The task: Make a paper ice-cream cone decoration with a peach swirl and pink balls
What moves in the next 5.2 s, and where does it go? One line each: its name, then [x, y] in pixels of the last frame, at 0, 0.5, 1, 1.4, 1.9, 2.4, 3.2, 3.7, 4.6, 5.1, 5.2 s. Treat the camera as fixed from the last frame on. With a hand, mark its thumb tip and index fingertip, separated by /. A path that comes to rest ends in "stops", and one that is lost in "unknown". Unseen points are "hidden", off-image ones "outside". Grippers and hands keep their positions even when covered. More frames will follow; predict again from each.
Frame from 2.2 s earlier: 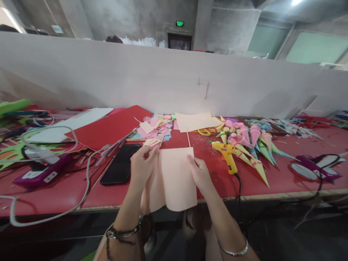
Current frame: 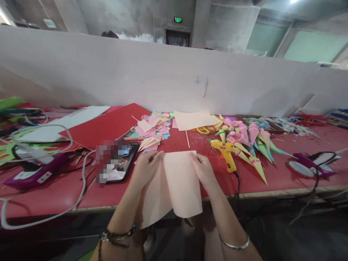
peach paper sheet: [170, 185] [169, 180] [174, 167] [172, 165] [163, 143] [161, 161] [168, 158] [170, 156] [191, 153] [183, 167] [183, 167]
right hand: [190, 153]/[193, 164] [196, 150]/[196, 161] [205, 148]/[205, 159] [206, 146]/[201, 155] [186, 156]/[183, 155] [186, 154]/[194, 147] [197, 148]/[185, 148] [189, 152]/[185, 154] [201, 148]/[196, 149] [192, 160]/[197, 144] [194, 160]/[194, 147]

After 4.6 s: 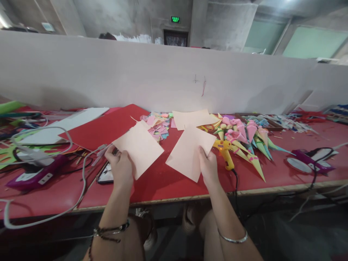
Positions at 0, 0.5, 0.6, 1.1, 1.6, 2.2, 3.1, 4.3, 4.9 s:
peach paper sheet: [189, 152] [181, 166] [182, 166] [186, 176] [186, 174] [184, 173] stops
right hand: [199, 147]/[194, 148] [190, 159]/[195, 143] [192, 158]/[193, 146] [200, 172]/[191, 169] [200, 178]/[198, 183] [182, 168]/[185, 171] [181, 166]/[186, 169] stops

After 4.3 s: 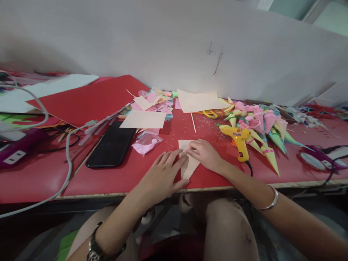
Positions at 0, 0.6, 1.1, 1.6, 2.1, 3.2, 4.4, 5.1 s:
right hand: [185, 151]/[190, 154] [186, 151]/[190, 153] [198, 189]/[186, 183] [207, 170]/[201, 161] [211, 156]/[207, 146] [205, 195]/[196, 164] [197, 171]/[203, 176] [197, 175]/[202, 177]

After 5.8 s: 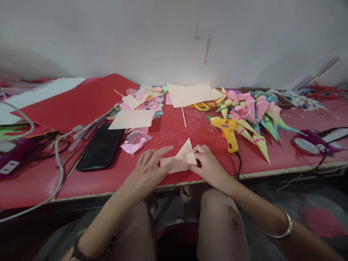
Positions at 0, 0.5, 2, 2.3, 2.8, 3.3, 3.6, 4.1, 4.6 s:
peach paper sheet: [182, 159] [181, 159] [182, 160] [180, 160] [180, 165] [180, 165] [183, 166] stops
left hand: [166, 170]/[178, 161] [151, 179]/[172, 175] [150, 185]/[167, 178] [152, 194]/[166, 175] [171, 170]/[175, 162] [173, 166]/[178, 156] [176, 165]/[178, 152] stops
right hand: [185, 165]/[190, 166] [188, 163]/[189, 149] [205, 164]/[191, 157] [190, 168]/[179, 154] [191, 153]/[180, 160] [184, 150]/[182, 151] [182, 150]/[182, 150] [186, 154]/[182, 154] [192, 156]/[186, 156]

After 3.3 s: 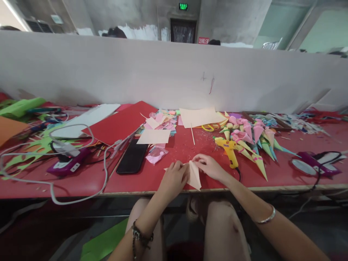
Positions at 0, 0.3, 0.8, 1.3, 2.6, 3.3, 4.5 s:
peach paper sheet: [191, 175] [193, 176] [193, 176] [193, 177] [184, 173] stops
narrow peach paper strip: hidden hidden hidden hidden [212, 182] [235, 146] [173, 128]
left hand: [185, 175]/[189, 167] [187, 174]/[189, 164] [188, 174]/[189, 166] [188, 174]/[190, 164] [191, 182]/[194, 169] [189, 181]/[190, 168] [183, 180]/[179, 157]
right hand: [194, 162]/[193, 163] [193, 162]/[192, 162] [196, 166]/[192, 166] [200, 168]/[196, 168] [216, 182]/[209, 185] [238, 144]/[233, 143] [182, 136]/[173, 135]

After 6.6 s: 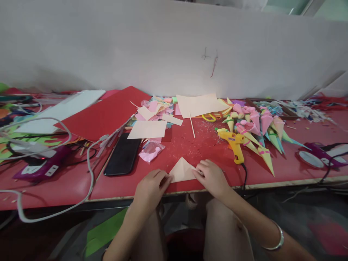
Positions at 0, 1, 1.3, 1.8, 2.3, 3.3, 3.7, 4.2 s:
left hand: [170, 176]/[167, 182] [167, 179]/[176, 171] [164, 183]/[175, 171] [161, 182]/[174, 170] [162, 182]/[175, 170] [177, 178]/[179, 160] [181, 177]/[180, 158] [167, 169]/[176, 169]
right hand: [194, 169]/[200, 177] [195, 167]/[198, 173] [194, 167]/[195, 170] [174, 190]/[165, 184] [200, 185]/[190, 180] [214, 180]/[205, 177] [212, 180]/[204, 177] [213, 172]/[202, 161]

